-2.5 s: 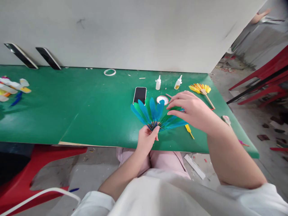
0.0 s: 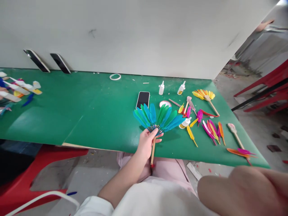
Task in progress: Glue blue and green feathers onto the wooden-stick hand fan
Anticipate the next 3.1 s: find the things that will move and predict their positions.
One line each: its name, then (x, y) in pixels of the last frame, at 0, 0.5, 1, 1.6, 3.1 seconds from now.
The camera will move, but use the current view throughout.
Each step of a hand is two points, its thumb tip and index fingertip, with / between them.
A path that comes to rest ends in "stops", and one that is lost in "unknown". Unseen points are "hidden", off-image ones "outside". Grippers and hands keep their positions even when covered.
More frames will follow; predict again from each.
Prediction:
blue and green feather fan: (156, 125) (141, 122) (144, 120) (150, 123) (157, 127)
green feather: hidden (155, 130) (155, 130) (167, 131) (154, 106)
left hand: (159, 129)/(158, 128) (145, 126)/(142, 126) (146, 126)/(146, 129) (152, 128)/(150, 137) (159, 111)/(160, 113)

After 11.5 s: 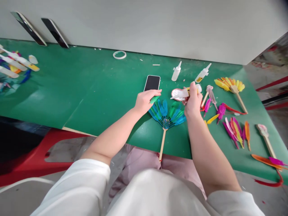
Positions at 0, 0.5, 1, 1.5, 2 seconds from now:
green feather: (154, 99) (163, 101) (174, 103) (174, 104) hidden
white glue bottle with yellow label: (187, 93) (189, 92) (202, 93) stops
left hand: (159, 96)/(161, 95) (165, 105)/(168, 103) (171, 113)/(173, 113) (170, 113)/(173, 111) (163, 108)/(168, 105)
right hand: (194, 81)/(185, 91) (200, 81)/(189, 90) (212, 82)/(198, 91) (209, 85)/(196, 90) (202, 82)/(199, 87)

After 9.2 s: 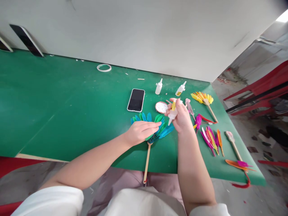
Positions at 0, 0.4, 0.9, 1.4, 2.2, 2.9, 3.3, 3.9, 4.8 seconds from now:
white glue bottle with yellow label: (174, 110) (172, 110) (171, 109) (172, 106) (170, 107) (178, 109) (177, 109) (177, 109) (180, 108)
left hand: (156, 132)/(160, 130) (154, 131)/(159, 129) (153, 130)/(158, 127) (153, 128)/(157, 126) (153, 128)/(157, 125) (155, 130)/(157, 129) stops
right hand: (180, 98)/(171, 100) (190, 95)/(168, 97) (191, 97)/(166, 98) (193, 98)/(168, 95) (171, 100)/(167, 94) (186, 99)/(176, 104) (188, 101)/(178, 104) (186, 100)/(178, 102) (193, 100)/(180, 104)

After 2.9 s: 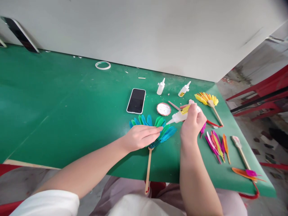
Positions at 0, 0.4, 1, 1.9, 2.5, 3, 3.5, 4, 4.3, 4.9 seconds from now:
white glue bottle with yellow label: (184, 114) (182, 114) (182, 113) (186, 113) (183, 114) (184, 113) (183, 113) (180, 112) (182, 110) (196, 104)
left hand: (157, 136)/(160, 135) (158, 137)/(160, 137) (158, 137)/(160, 137) (158, 137)/(159, 138) (158, 137)/(159, 138) (157, 138)/(159, 138) (157, 138)/(160, 138) (156, 136)/(158, 137) (155, 136)/(159, 136) (153, 115)/(155, 113)
right hand: (194, 104)/(181, 108) (196, 105)/(184, 108) (194, 104)/(184, 106) (202, 104)/(185, 108) (198, 105)/(184, 109) (199, 103)/(185, 108) (197, 102)/(184, 106) (192, 101)/(178, 108) (196, 102)/(182, 107) (191, 107)/(195, 102)

